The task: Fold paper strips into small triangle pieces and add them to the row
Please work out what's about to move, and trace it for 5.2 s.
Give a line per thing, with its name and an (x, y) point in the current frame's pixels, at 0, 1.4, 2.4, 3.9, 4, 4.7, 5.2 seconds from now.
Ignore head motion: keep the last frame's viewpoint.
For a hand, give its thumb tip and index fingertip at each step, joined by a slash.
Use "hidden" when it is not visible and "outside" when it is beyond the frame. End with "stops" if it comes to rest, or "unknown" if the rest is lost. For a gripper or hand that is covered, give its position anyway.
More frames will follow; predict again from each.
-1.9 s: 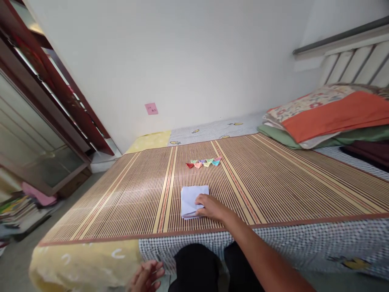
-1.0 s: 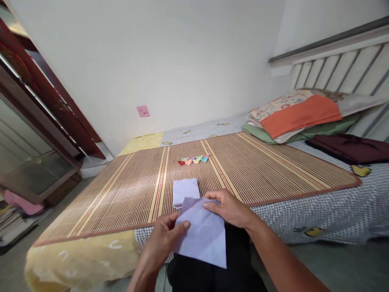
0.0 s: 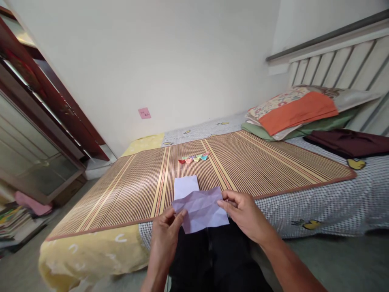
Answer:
lavender paper sheet: (201, 210) (205, 216) (194, 210) (192, 207) (192, 206) (199, 213) (212, 206)
left hand: (188, 209)/(187, 219) (212, 222)/(210, 233) (195, 210)/(197, 213) (197, 213)/(200, 216) (197, 213)/(201, 214) (207, 217)/(209, 218) (203, 217)/(212, 229)
right hand: (216, 200)/(224, 211) (209, 219)/(208, 203) (227, 230)/(206, 220) (213, 216)/(207, 221) (212, 213)/(211, 221) (211, 213)/(211, 204) (218, 204)/(222, 212)

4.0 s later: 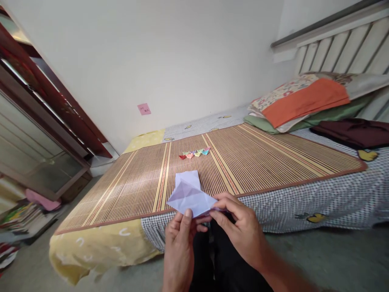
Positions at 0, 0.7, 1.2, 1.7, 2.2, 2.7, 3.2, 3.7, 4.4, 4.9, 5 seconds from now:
lavender paper sheet: (191, 201) (198, 208) (211, 201) (207, 216) (199, 207) (204, 212) (201, 206) (196, 167) (194, 156) (189, 158) (189, 158)
left hand: (196, 208)/(201, 210) (206, 213)/(208, 214) (202, 213)/(211, 224) (200, 205)/(204, 209) (201, 211)/(206, 213) (207, 215)/(212, 221) (202, 208)/(207, 217) (199, 171)/(199, 180) (191, 155)/(191, 160) (186, 155)/(187, 159) (186, 155)/(187, 159)
right hand: (212, 208)/(211, 217) (211, 209)/(210, 200) (217, 200)/(222, 207) (225, 216)/(209, 206) (215, 210)/(216, 219) (218, 209)/(219, 205) (220, 199)/(228, 211) (194, 167)/(195, 170) (192, 153)/(195, 157) (192, 151)/(191, 154) (190, 152)/(190, 154)

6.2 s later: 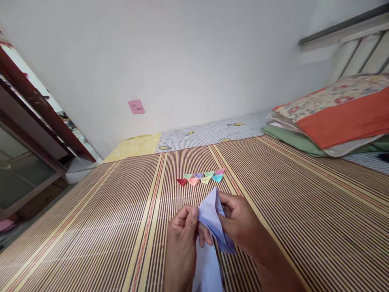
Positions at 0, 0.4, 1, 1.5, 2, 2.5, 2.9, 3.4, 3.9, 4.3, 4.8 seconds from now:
lavender paper sheet: (215, 217) (213, 211) (206, 220) (200, 216) (196, 210) (204, 221) (207, 232) (204, 229) (204, 225) (198, 215) (196, 209)
left hand: (196, 205)/(200, 226) (198, 206)/(199, 215) (197, 205)/(206, 221) (196, 204)/(196, 205) (201, 207)/(201, 211) (196, 206)/(198, 217) (195, 208)/(200, 224) (193, 206)/(192, 221) (201, 209)/(199, 216) (195, 205)/(193, 208) (196, 206)/(190, 206)
right hand: (202, 213)/(207, 216) (203, 212)/(207, 209) (204, 208)/(193, 208) (211, 199)/(205, 195) (204, 209)/(213, 219) (207, 202)/(207, 212) (202, 208)/(204, 220) (203, 219)/(208, 221) (206, 213)/(216, 222) (207, 213)/(208, 213) (203, 213)/(211, 218)

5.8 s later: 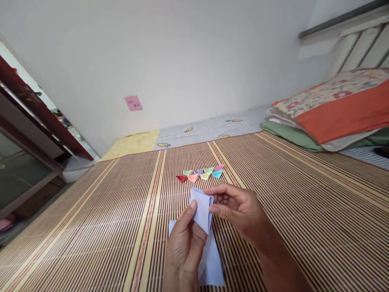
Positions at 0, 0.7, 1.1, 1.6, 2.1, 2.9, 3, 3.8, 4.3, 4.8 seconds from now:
lavender paper sheet: (201, 208) (204, 214) (205, 220) (193, 209) (183, 205) (194, 199) (194, 199) (198, 202) stops
left hand: (196, 202)/(197, 193) (201, 202)/(200, 203) (207, 210)/(207, 212) (183, 195)/(190, 196) (169, 198)/(186, 188) (180, 201)/(172, 189) (179, 202)/(169, 190) (185, 204)/(186, 201) (191, 204)/(191, 202) (191, 204)/(192, 200)
right hand: (207, 207)/(205, 195) (210, 212)/(212, 204) (211, 212)/(214, 209) (213, 204)/(213, 206) (200, 210)/(198, 207) (205, 202)/(207, 212) (205, 202)/(207, 211) (202, 205)/(201, 214) (206, 202)/(203, 207) (202, 208)/(200, 208)

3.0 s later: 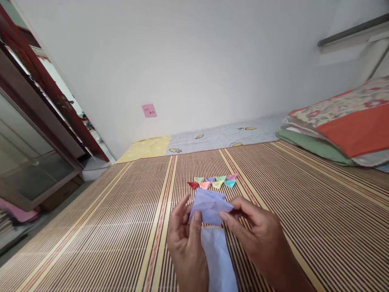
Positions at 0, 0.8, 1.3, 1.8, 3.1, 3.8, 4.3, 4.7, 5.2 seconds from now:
lavender paper sheet: (210, 207) (215, 210) (219, 211) (217, 210) (219, 219) (216, 224) (216, 227) (216, 231) (212, 224)
left hand: (196, 208)/(185, 196) (202, 211)/(201, 208) (208, 212)/(208, 209) (208, 211)/(208, 207) (214, 215)/(216, 208) (213, 215)/(225, 220) (213, 218)/(227, 224) (213, 217)/(222, 227) (199, 212)/(203, 229)
right hand: (222, 211)/(224, 221) (220, 214)/(219, 222) (223, 211)/(220, 216) (220, 216)/(217, 216) (222, 213)/(218, 221) (222, 213)/(213, 220) (223, 216)/(209, 220) (218, 215)/(208, 210) (213, 214)/(217, 222)

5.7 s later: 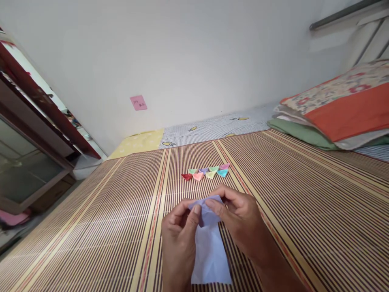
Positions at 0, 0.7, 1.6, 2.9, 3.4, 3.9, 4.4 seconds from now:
lavender paper sheet: (206, 211) (210, 218) (206, 206) (216, 210) (218, 203) (218, 199) (228, 205)
left hand: (201, 205)/(203, 205) (205, 204)/(206, 210) (199, 203)/(201, 214) (208, 204)/(210, 216) (215, 206)/(211, 216) (220, 204)/(218, 210) (237, 215)/(235, 221)
right hand: (207, 200)/(209, 210) (212, 199)/(208, 207) (204, 198)/(210, 209) (219, 189)/(222, 199) (215, 192)/(218, 187) (220, 185)/(222, 198) (230, 182)/(230, 195)

